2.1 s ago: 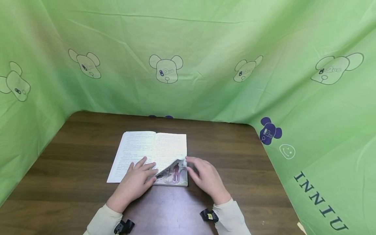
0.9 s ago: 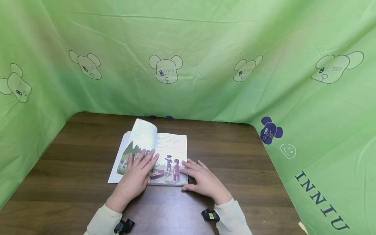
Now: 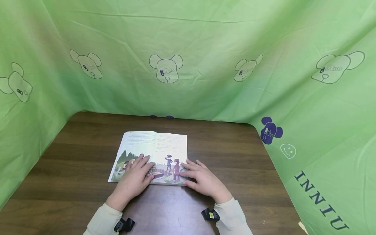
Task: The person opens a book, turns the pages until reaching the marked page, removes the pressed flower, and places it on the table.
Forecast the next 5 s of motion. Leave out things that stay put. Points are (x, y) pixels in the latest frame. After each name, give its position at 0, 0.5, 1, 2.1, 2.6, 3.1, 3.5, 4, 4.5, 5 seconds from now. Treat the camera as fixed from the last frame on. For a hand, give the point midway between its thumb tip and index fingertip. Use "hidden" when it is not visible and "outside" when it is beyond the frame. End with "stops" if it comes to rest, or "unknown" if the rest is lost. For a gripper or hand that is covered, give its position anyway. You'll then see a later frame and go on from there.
left hand: (164, 169) (168, 175) (170, 179) (163, 161) (160, 161) (160, 166) (160, 167) (160, 168) (164, 172) (168, 178)
right hand: (192, 179) (194, 181) (195, 176) (193, 164) (190, 176) (190, 177) (191, 178) (194, 180) (195, 179) (195, 175)

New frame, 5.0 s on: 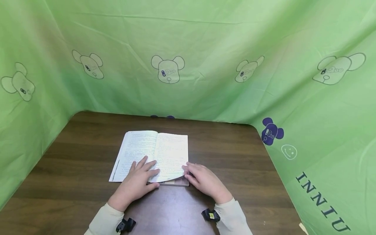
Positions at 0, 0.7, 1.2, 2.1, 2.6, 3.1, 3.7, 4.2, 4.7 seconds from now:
left hand: (169, 178) (168, 174) (165, 166) (162, 162) (162, 166) (161, 167) (169, 177) (168, 177) (167, 174)
right hand: (196, 176) (194, 170) (195, 167) (192, 180) (193, 179) (194, 181) (195, 175) (194, 173) (193, 168)

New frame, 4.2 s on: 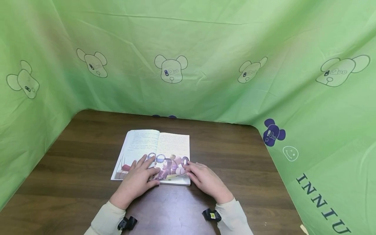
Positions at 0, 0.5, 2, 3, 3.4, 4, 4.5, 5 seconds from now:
left hand: (170, 177) (169, 173) (161, 158) (158, 165) (162, 165) (165, 168) (168, 174) (171, 177)
right hand: (196, 173) (195, 167) (194, 173) (192, 176) (192, 179) (193, 178) (196, 181) (197, 175)

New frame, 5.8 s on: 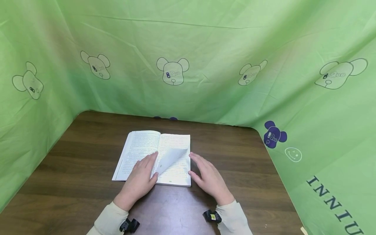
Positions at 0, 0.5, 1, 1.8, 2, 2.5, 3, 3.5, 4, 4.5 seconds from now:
left hand: (167, 163) (161, 158) (161, 160) (160, 167) (159, 167) (163, 167) (168, 173) (169, 175) (172, 178) (171, 170)
right hand: (199, 163) (194, 176) (194, 181) unknown

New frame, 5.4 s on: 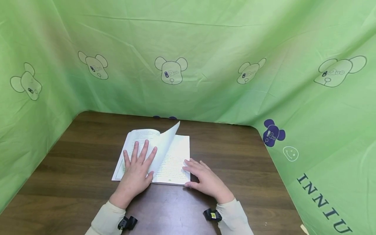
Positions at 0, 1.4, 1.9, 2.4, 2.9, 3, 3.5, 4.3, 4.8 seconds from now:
left hand: (164, 161) (164, 167) (164, 168) (167, 174) (170, 179) (170, 179) (167, 173) (160, 160) (159, 161)
right hand: (194, 176) (193, 180) (195, 181) (198, 180) (197, 175) (197, 174) (196, 167) (193, 178) unknown

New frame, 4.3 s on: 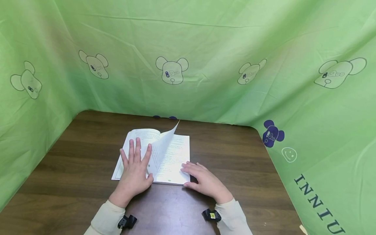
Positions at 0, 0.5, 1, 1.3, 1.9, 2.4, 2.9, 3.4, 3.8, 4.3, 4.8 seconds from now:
left hand: (160, 159) (159, 160) (159, 166) (161, 166) (161, 167) (167, 172) (171, 178) (170, 176) (167, 165) (163, 160) (162, 161)

